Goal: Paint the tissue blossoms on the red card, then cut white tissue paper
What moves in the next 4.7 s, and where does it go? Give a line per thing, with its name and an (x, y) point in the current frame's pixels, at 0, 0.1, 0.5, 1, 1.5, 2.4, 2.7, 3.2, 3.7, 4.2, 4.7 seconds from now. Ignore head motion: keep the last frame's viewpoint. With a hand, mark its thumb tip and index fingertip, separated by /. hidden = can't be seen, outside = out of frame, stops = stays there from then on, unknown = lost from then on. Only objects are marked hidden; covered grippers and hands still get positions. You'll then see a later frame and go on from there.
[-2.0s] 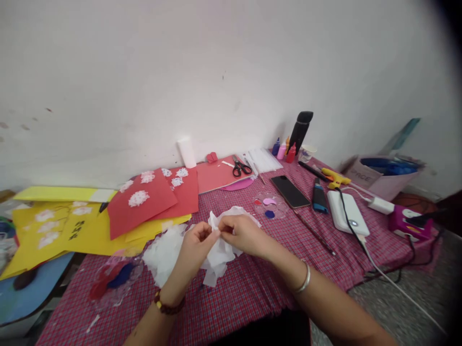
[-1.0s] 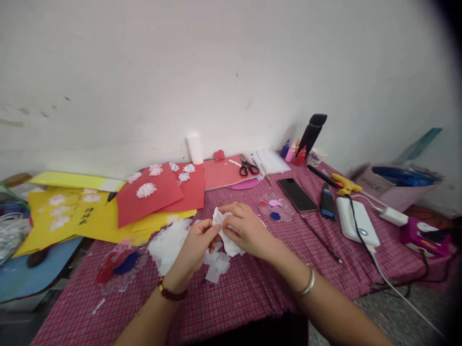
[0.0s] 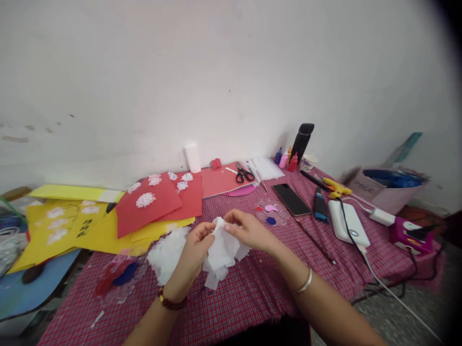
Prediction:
white tissue sheet: (222, 243) (222, 242) (226, 234) (216, 234) (225, 243) (227, 246) (224, 241) (218, 243) (224, 243) (230, 236) (227, 231)
left hand: (217, 236)/(217, 231) (219, 233)/(217, 238) (216, 234)/(211, 242) (199, 224)/(204, 241) (221, 240)/(222, 247) (216, 239)/(222, 233) (214, 243)/(221, 235) (211, 228)/(206, 240) (216, 234)/(215, 248) (215, 232)/(212, 245) (200, 225)/(209, 231)
right hand: (223, 227)/(224, 222) (220, 233)/(226, 229) (232, 217)/(233, 227) (228, 218)/(234, 230) (222, 236)/(222, 228) (222, 227)/(224, 223) (226, 222)/(229, 223) (223, 229)/(223, 231) (220, 230)/(223, 219) (236, 208)/(239, 214) (251, 195)/(249, 202)

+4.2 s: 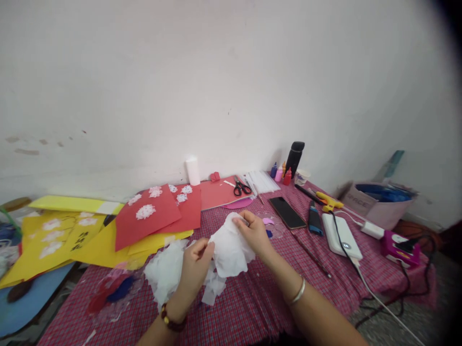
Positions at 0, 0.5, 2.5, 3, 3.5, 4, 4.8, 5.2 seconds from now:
white tissue sheet: (229, 247) (225, 242) (196, 248) (184, 239) (179, 242) (177, 241) (189, 246) (197, 232)
small thin white tissue piece: hidden hidden (231, 213) (238, 216) (212, 195) (219, 206) stops
left hand: (214, 243)/(211, 257) (200, 236)/(208, 243) (183, 233)/(186, 248) (169, 231)/(173, 235) (166, 232)/(167, 226) (172, 235)/(173, 230) unknown
right hand: (235, 220)/(237, 226) (248, 208)/(247, 214) (240, 193)/(239, 196) (248, 201)/(246, 205) (212, 194)/(215, 192) (193, 240)/(195, 245) (201, 227)/(205, 230) (215, 223)/(218, 225)

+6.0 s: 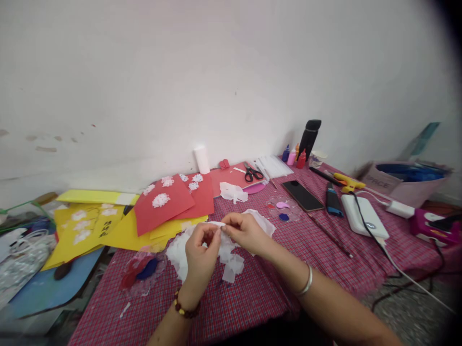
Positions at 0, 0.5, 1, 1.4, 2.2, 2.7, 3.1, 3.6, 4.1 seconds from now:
left hand: (218, 231)/(218, 231) (220, 231)/(223, 228) (220, 230)/(222, 236) (220, 229)/(221, 234) (219, 231)/(217, 236) (220, 228)/(221, 233) (219, 233)/(220, 234) (219, 232)/(221, 239) (224, 236)/(228, 242)

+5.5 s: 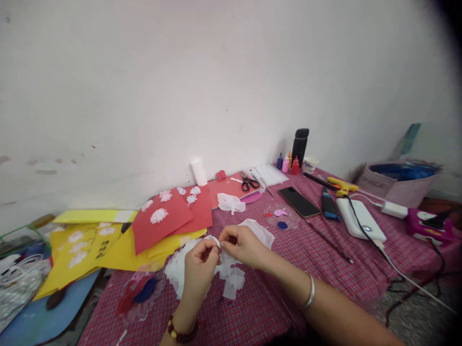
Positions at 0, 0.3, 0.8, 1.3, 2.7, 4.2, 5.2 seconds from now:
white tissue sheet: (218, 246) (218, 246) (219, 245) (219, 246) (217, 247) (223, 255) (226, 264)
left hand: (218, 247)/(219, 252) (219, 247)/(219, 254) (222, 248)/(220, 253) (215, 244)/(216, 248) (196, 241)/(193, 242) (219, 249)/(219, 251) (219, 250)/(222, 254)
right hand: (224, 246)/(221, 249) (223, 246)/(220, 249) (224, 246)/(221, 248) (225, 245)/(222, 247) (235, 221)/(236, 218) (223, 247)/(223, 248) (226, 248)/(222, 250)

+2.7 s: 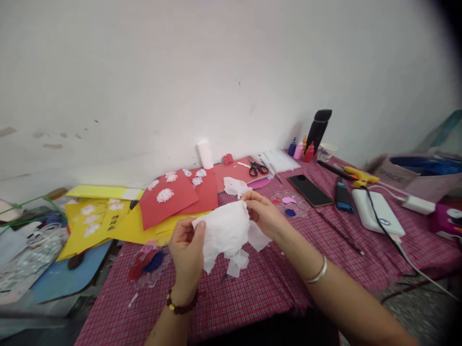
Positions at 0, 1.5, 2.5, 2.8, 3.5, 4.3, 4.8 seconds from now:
white tissue sheet: (224, 229) (229, 237) (232, 245) (234, 251) (235, 253) (231, 251) (229, 249)
left hand: (203, 222)/(199, 222) (225, 231)/(225, 233) (225, 232)/(228, 236) (225, 234)/(225, 241) (225, 235)/(227, 243) (224, 238)/(227, 241) (224, 234)/(225, 240)
right hand: (244, 205)/(244, 202) (230, 229)/(229, 231) (232, 231)/(229, 233) (235, 233)/(229, 236) (234, 235)/(230, 238) (227, 236)/(228, 234) (229, 234)/(227, 235)

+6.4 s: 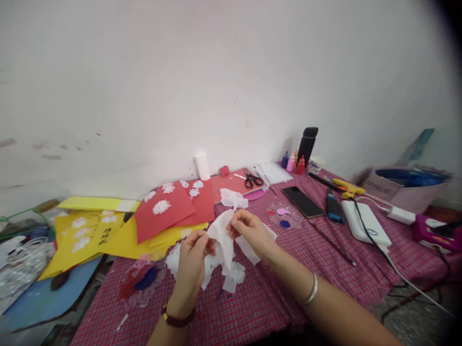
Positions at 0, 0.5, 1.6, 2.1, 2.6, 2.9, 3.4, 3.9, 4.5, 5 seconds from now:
left hand: (211, 235)/(210, 241) (221, 240)/(222, 245) (219, 234)/(220, 239) (216, 232)/(217, 243) (222, 232)/(222, 237) (218, 232)/(219, 239) (225, 235)/(221, 233) (223, 234)/(223, 240) (217, 232)/(218, 238) (221, 238)/(224, 241)
right hand: (229, 221)/(233, 226) (219, 240)/(226, 244) (226, 230)/(231, 230) (225, 233)/(231, 231) (224, 235)/(228, 235) (226, 232)/(230, 232) (224, 232)/(228, 231) (223, 237)/(225, 240) (228, 229)/(232, 233) (230, 230)/(231, 232)

